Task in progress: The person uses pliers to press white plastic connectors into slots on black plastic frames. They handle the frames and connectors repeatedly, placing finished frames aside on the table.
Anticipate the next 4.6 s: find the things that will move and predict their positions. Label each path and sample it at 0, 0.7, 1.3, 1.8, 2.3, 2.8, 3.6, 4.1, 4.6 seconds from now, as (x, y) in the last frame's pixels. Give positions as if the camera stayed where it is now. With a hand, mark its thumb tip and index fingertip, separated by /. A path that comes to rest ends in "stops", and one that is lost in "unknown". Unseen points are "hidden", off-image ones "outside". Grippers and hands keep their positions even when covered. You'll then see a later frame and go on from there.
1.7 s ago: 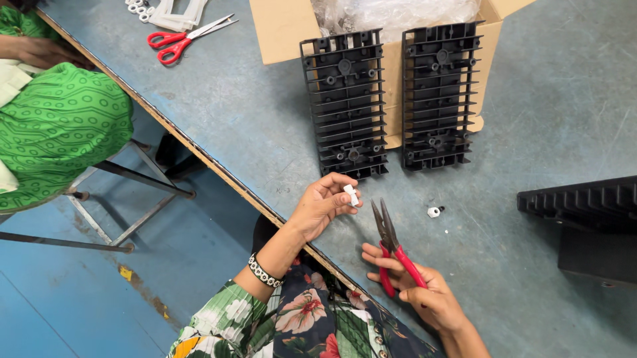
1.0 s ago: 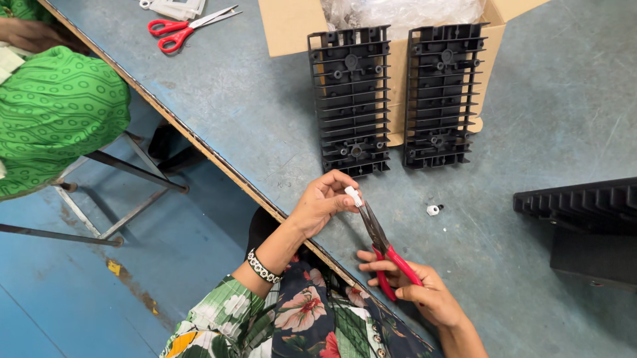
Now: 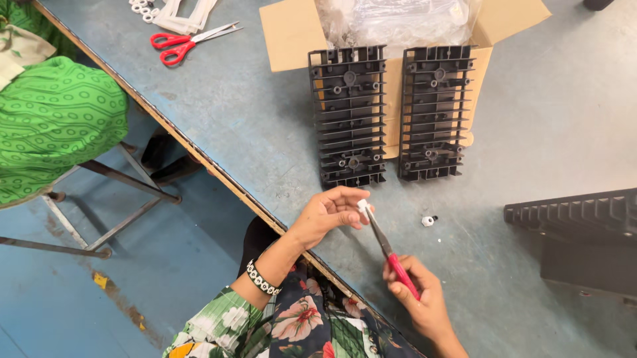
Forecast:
red-handled needle-nose pliers: (391, 258) (381, 210) (381, 217) (378, 216) (381, 217) (378, 214) (373, 212) (375, 214) (382, 221)
white plastic connector: (364, 208) (357, 174) (359, 177) (360, 176) (362, 175) (361, 173) (360, 171) (363, 176) (368, 178)
black ribbed plastic frame: (349, 117) (348, 120) (374, 128) (382, 128) (380, 127) (377, 126) (368, 119) (374, 121) (343, 111)
left hand: (355, 214)/(364, 197) (337, 115)/(337, 109) (362, 156)/(351, 135) (365, 159)/(353, 137) (363, 154)/(354, 132) (363, 152)/(355, 131) (358, 142)/(351, 124) (362, 148)/(354, 127) (338, 111)/(334, 105)
right hand: (389, 286)/(391, 278) (373, 234)/(393, 205) (371, 241)/(392, 212) (372, 234)/(387, 213) (382, 229)/(381, 217) (399, 218)/(377, 221) (382, 236)/(371, 225) (389, 245)/(366, 229) (390, 255)/(381, 249)

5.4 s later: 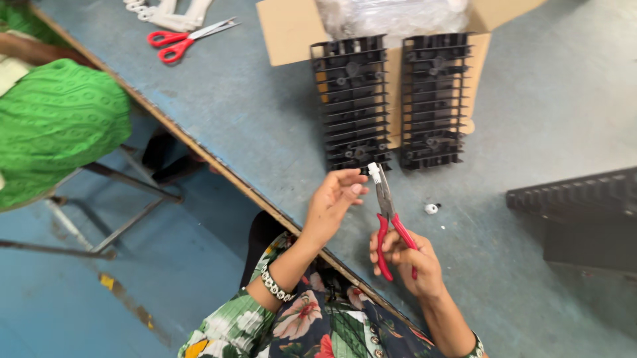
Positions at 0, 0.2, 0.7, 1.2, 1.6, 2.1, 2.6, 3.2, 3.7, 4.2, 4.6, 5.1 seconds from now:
red-handled needle-nose pliers: (388, 217) (382, 226) (376, 233) (378, 232) (377, 231) (388, 199) (384, 178) (382, 166) (380, 161) (384, 165) stops
white plastic connector: (374, 172) (365, 182) (360, 181) (356, 182) (356, 182) (356, 162) (350, 156) (347, 153) (348, 151) stops
left hand: (357, 187)/(359, 173) (353, 181)/(364, 169) (350, 179)/(362, 168) (349, 181)/(361, 171) (346, 181)/(357, 171) (322, 167)/(315, 149) (324, 167)/(309, 141) (327, 169)/(312, 142) (338, 149)/(332, 133) stops
right hand: (398, 257)/(388, 249) (393, 265)/(378, 258) (386, 272)/(363, 255) (375, 257)/(371, 261) (382, 254)/(373, 254) (384, 217)/(394, 187) (392, 195)/(385, 168) (390, 186)/(383, 157) (390, 181)/(382, 154) (392, 183)/(386, 152) (389, 184)/(393, 159) (381, 180)/(394, 165)

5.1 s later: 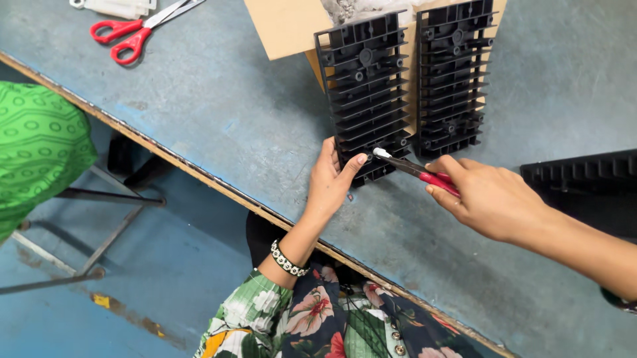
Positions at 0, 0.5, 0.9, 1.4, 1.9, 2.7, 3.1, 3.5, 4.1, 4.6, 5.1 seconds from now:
red-handled needle-nose pliers: (423, 175) (422, 183) (416, 182) (416, 189) (419, 191) (439, 187) (434, 181) (427, 173) (419, 175) stops
white plastic connector: (381, 153) (380, 153) (378, 152) (382, 155) (386, 159) (396, 164) (395, 165) (392, 162) (383, 153) stops
right hand: (425, 191)/(433, 168) (426, 184)/(427, 194) (431, 175)/(421, 188) (427, 205)/(415, 198) (438, 212)/(427, 217) (439, 214)/(452, 184) (446, 199)/(443, 174) (451, 189)/(449, 180) (422, 198)/(435, 176) (414, 196)/(438, 177) (412, 196)/(439, 181)

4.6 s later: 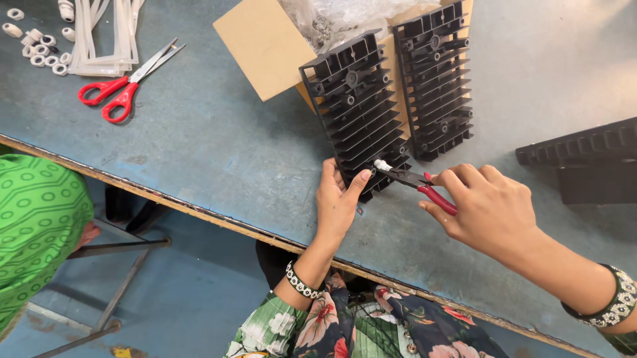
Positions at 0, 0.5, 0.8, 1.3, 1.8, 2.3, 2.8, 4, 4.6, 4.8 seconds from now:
red-handled needle-nose pliers: (423, 184) (423, 183) (423, 184) (425, 186) (420, 188) (419, 187) (432, 208) (449, 202) (436, 189) (439, 188)
white plastic connector: (382, 165) (381, 164) (381, 164) (381, 164) (380, 164) (380, 168) (391, 180) (430, 167) (420, 155) (427, 153)
black ribbed plastic frame: (356, 115) (356, 114) (355, 114) (356, 112) (353, 116) (355, 120) (363, 120) (373, 135) (379, 136) (381, 138)
left hand: (366, 171)/(351, 160) (368, 171)/(353, 161) (366, 170)/(351, 159) (366, 168)/(351, 158) (365, 171)/(349, 158) (363, 174)/(349, 160) (369, 175)/(354, 162) (371, 179)/(358, 164) (375, 182)/(359, 164) (377, 184)/(361, 165)
right hand: (424, 204)/(443, 182) (422, 205)/(444, 185) (424, 203)/(445, 188) (433, 174)/(441, 196) (435, 203)/(427, 203) (441, 204)/(419, 204) (458, 239)/(435, 229) (462, 225)/(447, 227) (446, 212)/(432, 209) (449, 210)/(434, 207)

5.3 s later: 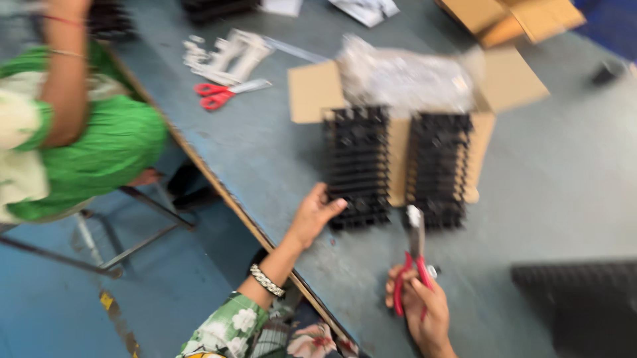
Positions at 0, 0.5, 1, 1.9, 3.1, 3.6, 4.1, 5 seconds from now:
red-handled needle-nose pliers: (415, 261) (415, 247) (419, 245) (424, 246) (418, 270) (400, 276) (382, 282) (373, 277)
white plastic connector: (413, 215) (411, 206) (416, 207) (419, 207) (407, 219) hidden hidden (355, 214)
right hand: (419, 283)/(405, 279) (425, 268)/(411, 268) (424, 267)/(411, 265) (433, 267)/(419, 268) (413, 291)/(402, 288) unknown

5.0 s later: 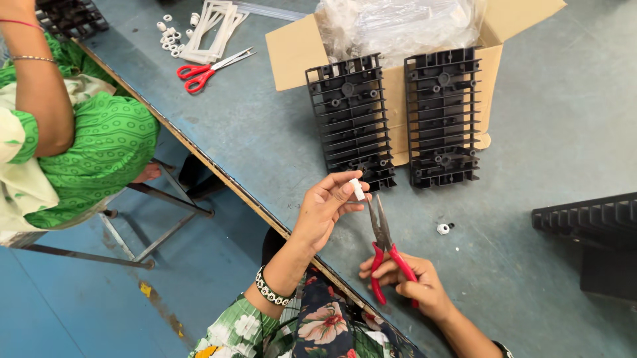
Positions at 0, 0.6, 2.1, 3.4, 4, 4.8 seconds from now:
red-handled needle-nose pliers: (386, 250) (383, 250) (407, 242) (403, 239) stops
white plastic connector: (357, 189) (362, 199) (394, 196) (389, 193) stops
left hand: (348, 185)/(359, 174) (359, 198)/(361, 188) (328, 181)/(335, 178) (343, 185)/(346, 186) stops
right hand: (404, 292)/(378, 275) (398, 290)/(377, 275) (419, 259)/(410, 277) (409, 258)/(403, 272) (404, 256)/(398, 270) (403, 258)/(390, 265)

